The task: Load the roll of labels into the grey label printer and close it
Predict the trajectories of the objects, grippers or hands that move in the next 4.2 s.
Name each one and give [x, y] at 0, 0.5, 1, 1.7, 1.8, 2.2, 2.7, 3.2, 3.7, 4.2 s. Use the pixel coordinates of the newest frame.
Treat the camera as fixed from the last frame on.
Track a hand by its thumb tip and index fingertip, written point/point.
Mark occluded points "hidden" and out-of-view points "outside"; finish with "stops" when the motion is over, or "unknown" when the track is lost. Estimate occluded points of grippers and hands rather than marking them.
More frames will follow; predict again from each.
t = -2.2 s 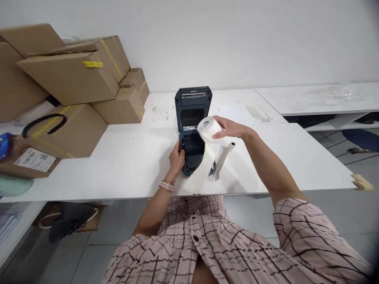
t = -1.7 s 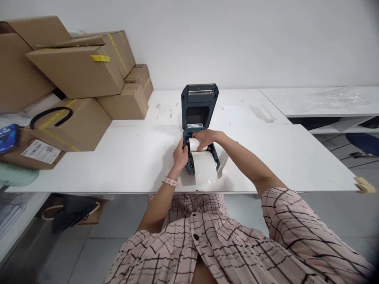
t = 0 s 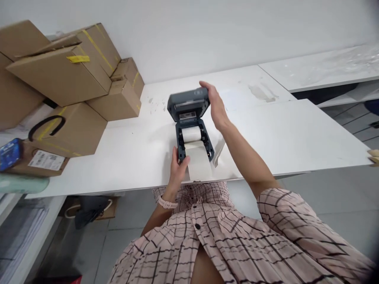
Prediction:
grey label printer: [191, 126] [193, 138] [193, 136] [193, 139] [193, 139] [193, 141] [194, 139] [190, 125] [190, 122] [190, 122]
left hand: [185, 155]/[173, 146] [186, 149]/[177, 140] [187, 151]/[178, 142] [199, 169]/[196, 178] [193, 170]/[193, 180] [178, 153]/[174, 145] [176, 153]/[175, 143] [178, 135]/[174, 126] [181, 142]/[179, 133] [180, 143]/[180, 134]
right hand: [211, 89]/[198, 84] [205, 146]/[211, 133] [207, 149]/[210, 137] [206, 150]/[212, 132] [200, 152]/[201, 134] [205, 150]/[207, 137] [216, 144]/[214, 133] [194, 98]/[208, 70] [188, 117]/[182, 103] [194, 142]/[178, 121]

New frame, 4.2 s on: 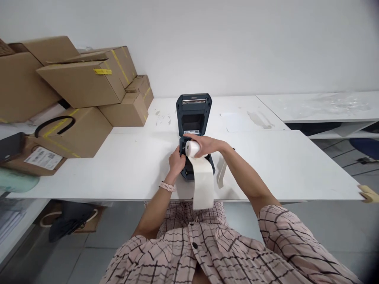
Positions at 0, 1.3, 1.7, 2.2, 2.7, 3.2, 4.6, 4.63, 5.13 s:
large white label roll: [194, 148] [217, 139] stops
small white paper roll: hidden [232, 148] [193, 154] stops
left hand: [182, 156]/[184, 147] [182, 156]/[182, 145] [183, 155]/[183, 145] [185, 155]/[183, 144] [187, 153]/[183, 144] [188, 153]/[183, 144] [191, 156]/[183, 148] [192, 157]/[183, 149] [197, 172]/[181, 157]
right hand: [196, 157]/[184, 134] [226, 153]/[220, 145] [192, 156]/[188, 152] [197, 167]/[191, 165] [198, 171]/[190, 167] [198, 172]/[191, 167] [212, 168]/[207, 160] [215, 163]/[211, 153] [213, 90]/[204, 90]

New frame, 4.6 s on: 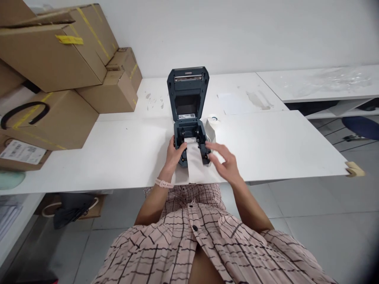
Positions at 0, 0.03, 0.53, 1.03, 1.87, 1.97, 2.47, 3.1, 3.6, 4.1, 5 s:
grey label printer: [189, 121] [189, 121] [190, 121] [193, 140] [192, 139] [192, 141] [192, 141] [194, 135] [189, 122] stops
small white paper roll: [190, 140] [190, 140] [190, 140] [190, 140] [190, 140] [190, 140] [190, 140] [190, 140] [190, 140] [188, 140] [230, 134]
left hand: [187, 142]/[178, 134] [188, 144]/[178, 135] [194, 159]/[176, 144] [176, 155]/[169, 145] [186, 159]/[176, 150] [186, 166]/[180, 164] [191, 176]/[188, 186] [172, 141]/[176, 133] [185, 140]/[179, 127] [179, 143]/[176, 127] [178, 143]/[175, 128]
right hand: [209, 155]/[204, 146] [213, 149]/[208, 139] [209, 63]/[199, 63] [205, 148]/[201, 140] [205, 150]/[200, 142] [205, 150]/[200, 141] [196, 155]/[192, 145] [215, 140]/[216, 122] [199, 106]/[199, 91] [189, 140]/[186, 143] [229, 139]/[227, 133]

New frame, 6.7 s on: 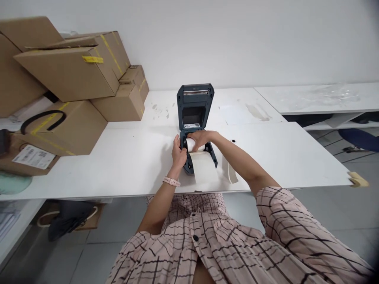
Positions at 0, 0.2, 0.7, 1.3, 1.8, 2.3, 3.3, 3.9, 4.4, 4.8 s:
grey label printer: [195, 131] [195, 131] [195, 131] [195, 131] [195, 131] [198, 141] [199, 146] stops
left hand: [185, 150]/[178, 135] [185, 149]/[179, 134] [186, 149]/[181, 136] [186, 147]/[182, 136] [198, 163]/[181, 150] [184, 162]/[174, 153] [192, 158]/[182, 150] [204, 179]/[201, 191] [182, 160]/[178, 151] [184, 165]/[179, 154]
right hand: [194, 152]/[187, 142] [195, 155]/[189, 145] [192, 174]/[189, 160] [194, 172]/[190, 162] [222, 94]/[216, 85] [220, 135]/[210, 130] [212, 161]/[215, 146] [207, 164]/[210, 146] [221, 155]/[221, 145] [220, 159]/[216, 150]

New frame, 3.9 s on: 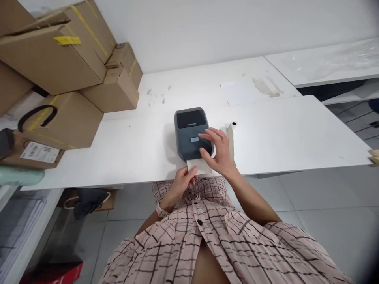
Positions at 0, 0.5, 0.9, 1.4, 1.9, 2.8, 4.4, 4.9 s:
grey label printer: [193, 134] [193, 134] [193, 134] [190, 119] [189, 115] stops
large white label roll: [190, 131] [190, 131] [190, 131] [190, 131] [190, 131] [220, 105] [213, 112] [213, 112]
small white paper roll: [233, 126] [233, 126] [233, 126] [233, 126] hidden hidden [231, 124] [191, 134]
left hand: [198, 167]/[196, 178] [175, 148]/[172, 139] [178, 153]/[174, 142] [173, 123]/[169, 114] [180, 136]/[180, 133] [179, 137]/[181, 133] [179, 137]/[182, 133] [181, 136]/[180, 129]
right hand: [200, 151]/[202, 132] [215, 141]/[216, 129] [215, 145]/[212, 135] [208, 103]/[213, 84] [192, 101]/[193, 81] [217, 108]/[213, 85] [222, 125]/[213, 120] [188, 138]/[184, 133]

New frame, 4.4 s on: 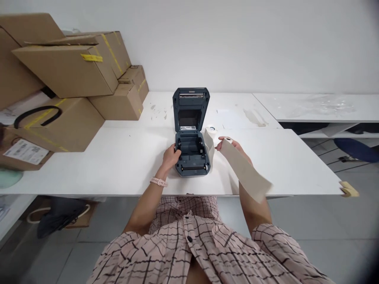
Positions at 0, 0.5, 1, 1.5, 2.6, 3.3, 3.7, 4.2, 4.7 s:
grey label printer: [191, 133] [191, 133] [191, 133] [191, 133] [192, 147] [192, 148] [193, 149] [193, 150] [193, 137]
small white paper roll: [227, 144] [189, 148] stops
left hand: [178, 150]/[181, 146] [180, 149]/[180, 143] [184, 148]/[180, 141] [186, 148]/[180, 141] [171, 160]/[173, 154] [182, 167]/[176, 163] [199, 181]/[192, 189] [176, 163]/[174, 155] [181, 141]/[175, 132]
right hand: [220, 144]/[211, 139] [187, 152]/[183, 147] [194, 163]/[188, 162] [198, 166]/[190, 165] [206, 149]/[198, 141] [203, 161]/[196, 152] [204, 161]/[196, 154] [202, 164]/[203, 151] [208, 124]/[214, 105]

